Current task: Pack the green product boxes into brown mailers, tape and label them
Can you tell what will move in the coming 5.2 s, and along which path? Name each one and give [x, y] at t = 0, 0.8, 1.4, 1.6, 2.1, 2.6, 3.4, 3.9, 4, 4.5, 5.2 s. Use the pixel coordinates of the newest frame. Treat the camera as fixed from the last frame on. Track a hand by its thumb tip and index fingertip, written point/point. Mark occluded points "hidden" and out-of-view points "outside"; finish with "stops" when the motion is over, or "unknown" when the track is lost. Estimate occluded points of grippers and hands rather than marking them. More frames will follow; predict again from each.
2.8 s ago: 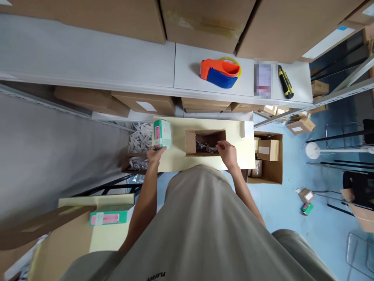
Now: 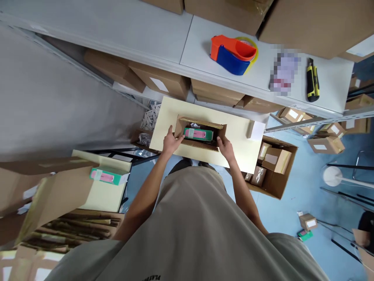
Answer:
small brown cardboard mailer box: [200, 133] [82, 203] [63, 221] [69, 216] [36, 226] [47, 222] [38, 230] [52, 221] [54, 220] [50, 224] [59, 221]
green and pink product box: [199, 134] [89, 195] [75, 212] [81, 208] stops
crumpled white paper wad: hidden hidden hidden hidden hidden hidden hidden hidden hidden [3, 212] [50, 233]
left hand: [183, 136]/[172, 123] [61, 229]/[62, 225] [58, 245]/[59, 243] [66, 240]/[66, 236] [37, 239]/outside [35, 240]/[25, 236] [13, 245]/[23, 238] [36, 240]/[35, 233] [40, 239]/[37, 232] [25, 243]/[27, 237] [48, 243]/[44, 246]

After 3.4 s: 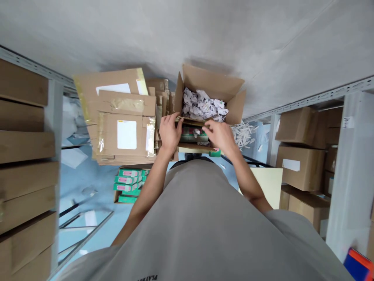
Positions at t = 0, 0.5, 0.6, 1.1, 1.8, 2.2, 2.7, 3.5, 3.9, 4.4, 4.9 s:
small brown cardboard mailer box: [195, 133] [196, 133] [196, 133] [195, 136] [193, 139] [194, 140] [227, 182] [281, 236] [284, 236] [282, 231] [278, 227]
green and pink product box: [194, 134] [194, 134] [194, 134] [194, 134] [194, 134] [194, 136] [214, 166] [268, 220] [268, 220] hidden hidden
crumpled white paper wad: hidden hidden hidden [200, 92] [183, 131] [187, 134] [212, 161] [271, 213] [271, 213] hidden hidden
left hand: [181, 117]/[180, 114] [179, 125]/[180, 118] [179, 127]/[180, 118] [180, 122]/[179, 115] [177, 135]/[168, 126] [169, 139]/[169, 141] [197, 166]/[193, 163] [271, 207]/[269, 207] [273, 211]/[274, 209] [270, 212]/[281, 210] [270, 206]/[270, 206]
right hand: [203, 126]/[203, 124] [203, 115]/[202, 112] [202, 115]/[203, 112] [204, 104]/[204, 105] [213, 141]/[217, 141] [218, 142]/[224, 140] [241, 181]/[240, 184] [267, 241]/[265, 240] [284, 236]/[284, 237] [273, 234]/[270, 230] [267, 233]/[267, 230]

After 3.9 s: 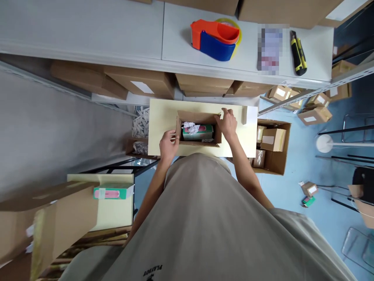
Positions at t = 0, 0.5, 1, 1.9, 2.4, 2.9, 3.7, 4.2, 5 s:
orange and blue tape dispenser: [216, 39] [216, 39] [216, 39] [213, 39] [197, 125] [191, 139] [196, 145] [200, 131] [202, 131]
left hand: [177, 136]/[176, 132] [184, 134]/[179, 121] [182, 130]/[182, 129] [191, 81]/[194, 79] [190, 136]/[190, 136] [183, 126]/[184, 128] [182, 133]/[182, 135] [174, 126]/[174, 130] [182, 129]/[178, 131]
right hand: [214, 114]/[220, 110] [212, 129]/[210, 129] [213, 134]/[212, 132] [203, 54]/[215, 46] [191, 129]/[192, 133] [189, 149]/[193, 144] [196, 149]/[206, 149] [198, 136]/[208, 137] [197, 136]/[207, 137]

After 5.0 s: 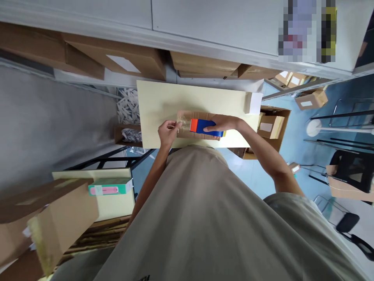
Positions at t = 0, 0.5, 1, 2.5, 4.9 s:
small brown cardboard mailer box: [198, 123] [202, 126] [203, 126] [184, 126] [182, 116]
orange and blue tape dispenser: [207, 127] [247, 131] [229, 128] [220, 126] [221, 126]
left hand: [181, 122]/[176, 124] [180, 122]/[174, 123] [179, 122]/[175, 124] [164, 125]/[161, 122] [178, 133]/[178, 136]
right hand: [202, 134]/[211, 134] [242, 138]/[250, 137] [226, 133]/[229, 131] [216, 130]/[221, 129] [216, 131]/[221, 125]

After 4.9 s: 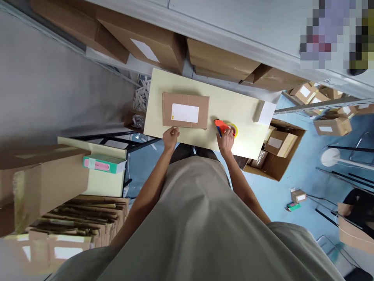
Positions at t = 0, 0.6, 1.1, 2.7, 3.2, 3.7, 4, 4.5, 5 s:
small brown cardboard mailer box: [185, 111] [185, 111] [185, 111] [185, 111] [185, 111] [185, 111] [186, 105] [192, 108] [193, 108]
orange and blue tape dispenser: [226, 129] [217, 140] [207, 165] [223, 153] [224, 131] [220, 127] [219, 130] [223, 140] [227, 111]
left hand: [180, 125]/[178, 129] [208, 146]/[207, 142] [200, 172]/[199, 167] [198, 146]/[197, 148] [193, 132]/[191, 133] [191, 118]/[187, 117] [195, 108]/[191, 108] [197, 120]/[190, 118] [196, 122]/[189, 119]
right hand: [219, 133]/[225, 128] [217, 143]/[214, 144] [205, 175]/[205, 167] [225, 159]/[228, 154] [220, 138]/[223, 131] [217, 134]/[221, 128] [216, 136]/[220, 131] [221, 147]/[223, 142] [223, 115]/[227, 111]

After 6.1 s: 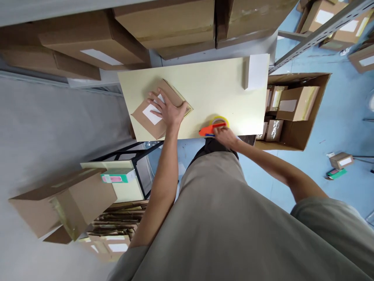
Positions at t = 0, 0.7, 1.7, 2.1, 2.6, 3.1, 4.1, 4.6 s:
small brown cardboard mailer box: [161, 109] [151, 113] [144, 109] [145, 107] [140, 109] [140, 109] [148, 108] [152, 111]
orange and blue tape dispenser: [214, 127] [192, 118] [196, 101] [201, 105] [195, 82] outside outside outside
left hand: [186, 104]/[166, 86] [180, 122]/[165, 98] [178, 118]/[175, 111] [175, 120]/[174, 112] [165, 97]/[174, 96] outside [174, 134]/[167, 118] [149, 95]/[138, 88]
right hand: [214, 134]/[213, 128] [194, 124]/[191, 119] [190, 108]/[193, 102] [191, 106]/[197, 106] [179, 85]/[192, 84] outside [183, 120]/[183, 112] [180, 115]/[179, 113]

